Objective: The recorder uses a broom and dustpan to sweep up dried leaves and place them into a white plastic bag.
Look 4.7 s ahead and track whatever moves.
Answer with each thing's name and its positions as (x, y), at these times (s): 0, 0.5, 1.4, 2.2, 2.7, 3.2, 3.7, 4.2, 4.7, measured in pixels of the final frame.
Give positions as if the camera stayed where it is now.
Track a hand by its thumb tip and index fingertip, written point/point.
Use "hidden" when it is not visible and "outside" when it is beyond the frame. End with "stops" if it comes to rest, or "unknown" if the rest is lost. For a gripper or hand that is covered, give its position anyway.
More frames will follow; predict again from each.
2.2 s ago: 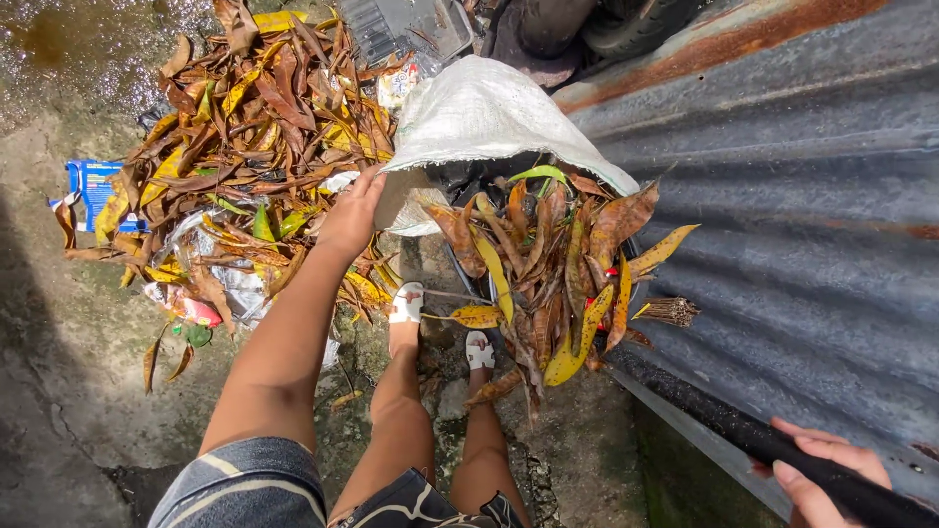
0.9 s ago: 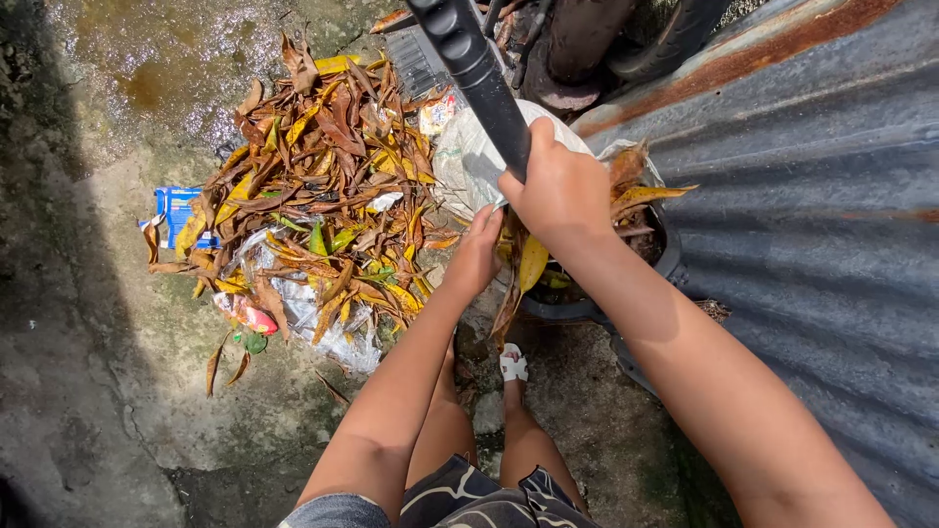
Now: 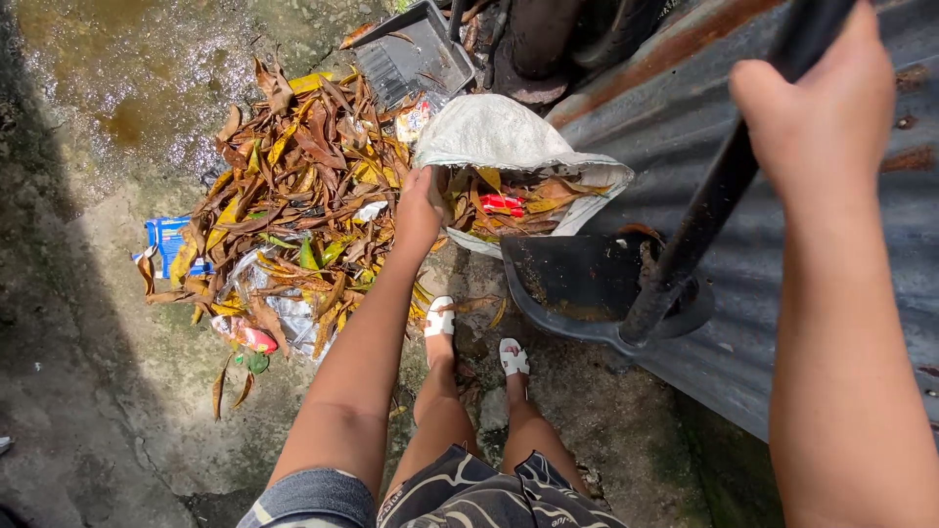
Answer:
white woven sack: (502, 154) (511, 144) (513, 151) (476, 167) stops
black long-handled dustpan: (602, 286) (662, 344) (582, 327) (450, 313) (393, 382) (331, 431) (305, 484) (294, 503) (285, 519)
stick broom with yellow tie: (677, 271) (677, 271) (677, 271) (593, 268) (586, 297) (427, 344) (559, 428) (474, 395) (379, 396)
crumpled clear plastic bag: (282, 304) (282, 304) (282, 304) (282, 304) (282, 304) (282, 304) (282, 304) (282, 304) (297, 357)
bunch of dried leaves: (521, 201) (554, 128) hidden hidden hidden hidden hidden hidden hidden
left hand: (434, 212)/(428, 167) (460, 95)/(452, 56) (465, 138)/(450, 79) (380, 389)/(358, 399) (322, 490)/(311, 511) outside outside outside outside
right hand: (766, 89)/(803, 52) outside (673, 304)/(709, 305) (646, 284)/(634, 260) (630, 328)/(642, 306) (432, 368)/(437, 375) (540, 420)/(541, 430) (482, 453)/(481, 463) (386, 453)/(388, 449)

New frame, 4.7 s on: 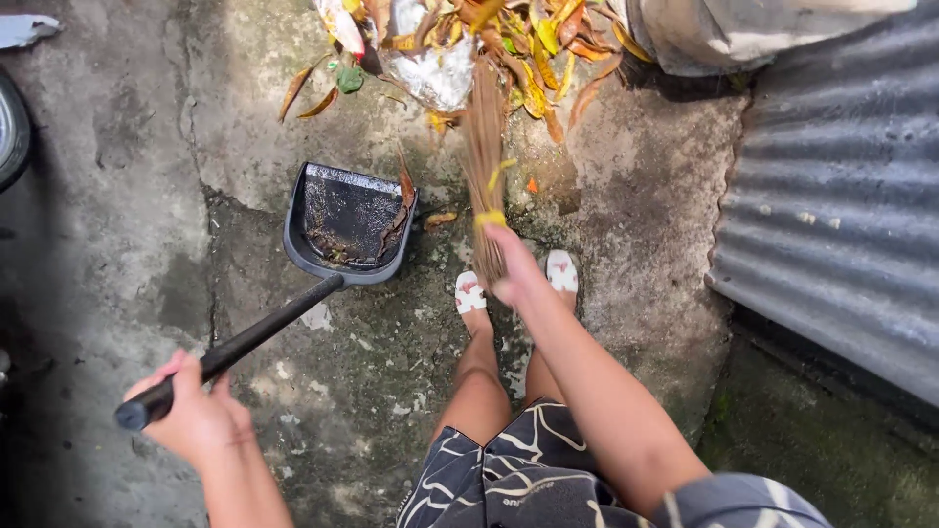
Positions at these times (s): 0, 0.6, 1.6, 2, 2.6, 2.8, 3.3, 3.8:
black long-handled dustpan: (351, 227) (210, 219) (325, 211) (335, 176) (355, 140) (342, 138) (340, 155) (303, 180)
stick broom with yellow tie: (486, 176) (444, 147) (657, 155) (495, 125) (592, 3) (467, 56) (524, 123) (322, 20)
crumpled clear plastic bag: (436, 70) (371, 75) stops
left hand: (192, 363)/(160, 377) (113, 509)/outside (258, 290)/(248, 302) (282, 234)/(275, 245) (334, 206)/(326, 213) (342, 209)/(331, 215) (302, 248)/(294, 253) (306, 243)/(296, 247)
right hand: (488, 226)/(482, 227) (484, 184)/(484, 171) (680, 193)/(677, 199) (504, 157)/(500, 166) (607, 27)/(605, 45) (486, 105)/(486, 107) (596, 192)/(604, 136) (375, 61)/(385, 30)

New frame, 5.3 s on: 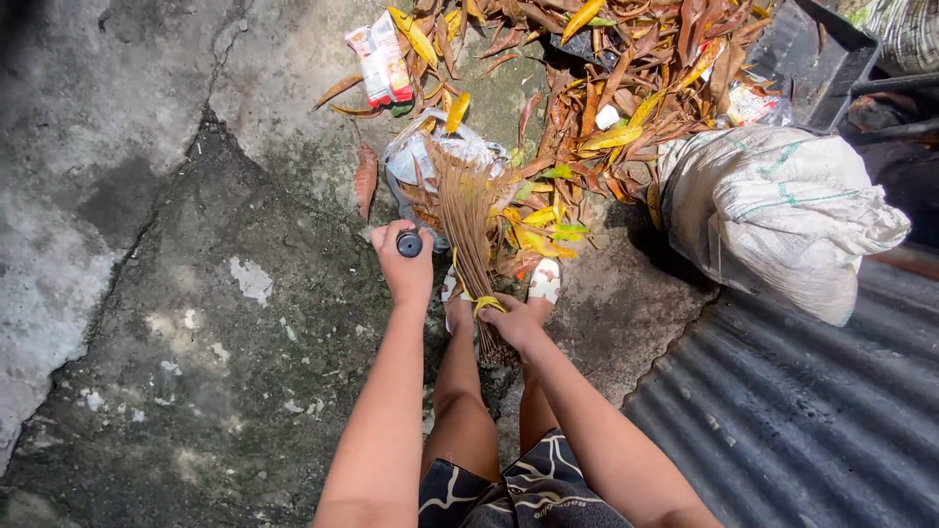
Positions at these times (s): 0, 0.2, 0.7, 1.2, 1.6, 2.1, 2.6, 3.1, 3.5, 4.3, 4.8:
black long-handled dustpan: (425, 198) (428, 193) (488, 186) (516, 184) (538, 202) (555, 234) (583, 244) (611, 270) (604, 300) (659, 249) (743, 263)
stick broom with yellow tie: (471, 242) (484, 240) (604, 296) (737, 405) outside (799, 470) (774, 409) (825, 452) stops
crumpled clear plastic bag: (448, 158) (448, 160) (506, 138) (509, 107) (531, 112) (530, 148) (531, 178) (568, 187) (569, 188) (620, 68) (659, 46)
left hand: (425, 230)/(411, 226) (415, 228)/(398, 226) (342, 259)/(342, 255) (309, 270)/(317, 267) (336, 255)/(341, 252) (384, 247)/(376, 245) (419, 266)/(407, 272) (502, 315)/(492, 312) (605, 356)/(588, 346) outside (507, 330)/(499, 296)
right hand: (480, 311)/(484, 297) (500, 302)/(508, 282) (613, 373)/(632, 332) (694, 443)/(717, 394) outside (802, 499)/(806, 461) (784, 435)/(785, 423) (517, 347)/(540, 307) (546, 337)/(574, 312) (765, 396)/(786, 388) (858, 409)/(882, 399)

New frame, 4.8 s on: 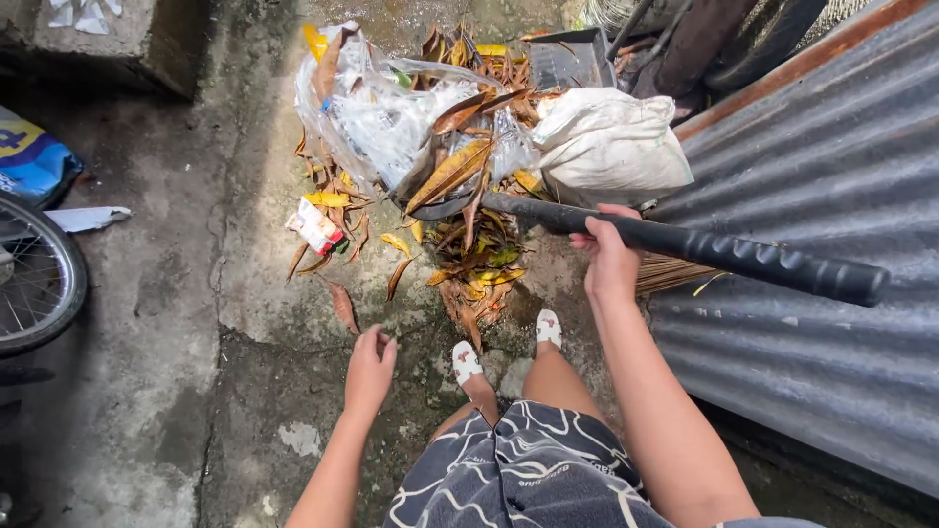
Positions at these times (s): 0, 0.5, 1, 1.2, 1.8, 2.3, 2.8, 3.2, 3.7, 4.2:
white woven sack: (612, 144) (616, 111) (619, 82) (628, 70) (646, 34) (651, 25) (616, 56) (636, 39) (633, 57) (638, 40)
black long-handled dustpan: (455, 194) (650, 215) (658, 340) (648, 323) (670, 250) (608, 226) (640, 206) (627, 200) (679, 179) (616, 158)
crumpled clear plastic bag: (396, 125) (618, 134) (615, 281) (599, 274) (633, 196) (591, 190) (617, 169) (616, 150) (655, 145) (615, 106)
left hand: (393, 337)/(378, 321) (454, 255)/(451, 253) (497, 186)/(509, 181) (491, 164)/(500, 149) (515, 185)/(538, 161) (508, 180)/(538, 160) (496, 211)/(518, 192) (525, 207)/(539, 159) (535, 199)/(533, 177) (496, 201)/(506, 159)
right hand: (595, 219)/(606, 203) (865, 321)/(880, 307) (901, 453)/(886, 447) (883, 422)/(884, 412) (852, 308)/(865, 303) (767, 226)/(773, 221) (788, 159)/(794, 168) (719, 124)/(728, 132) (530, 146)/(554, 124) (557, 105)/(579, 100)

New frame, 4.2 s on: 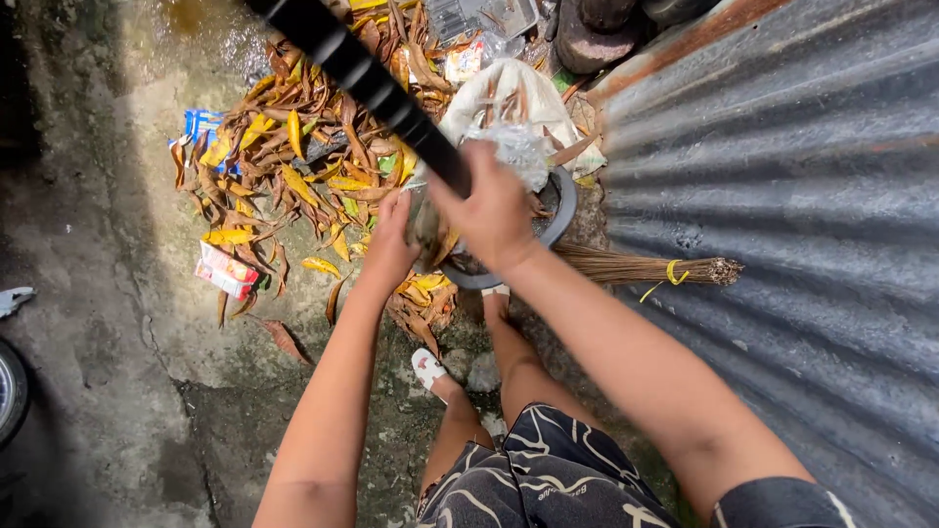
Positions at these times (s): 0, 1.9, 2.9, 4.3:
white woven sack: (506, 110) (493, 207) (503, 188) (466, 210)
black long-handled dustpan: (528, 235) hidden (371, 345) (371, 345)
crumpled clear plastic bag: (514, 154) (497, 267) (532, 254) (487, 260)
left hand: (412, 247)/(408, 190) (427, 286)/(425, 263) (415, 309)/(405, 289) (381, 295)/(354, 257)

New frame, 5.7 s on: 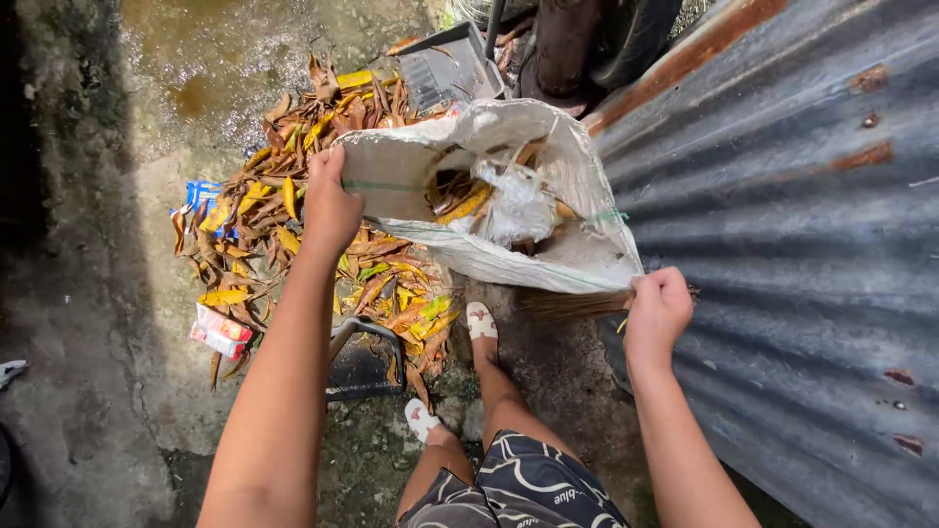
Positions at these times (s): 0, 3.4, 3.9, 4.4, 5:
white woven sack: (491, 198) hidden hidden (458, 35) (575, 104)
stick broom with yellow tie: (580, 304) (577, 202) (582, 282) (552, 292) (600, 346)
right hand: (637, 278)/(637, 288) (574, 251)/(575, 252) (569, 311)/(564, 316) (565, 344)/(566, 335) (607, 392)/(615, 384)

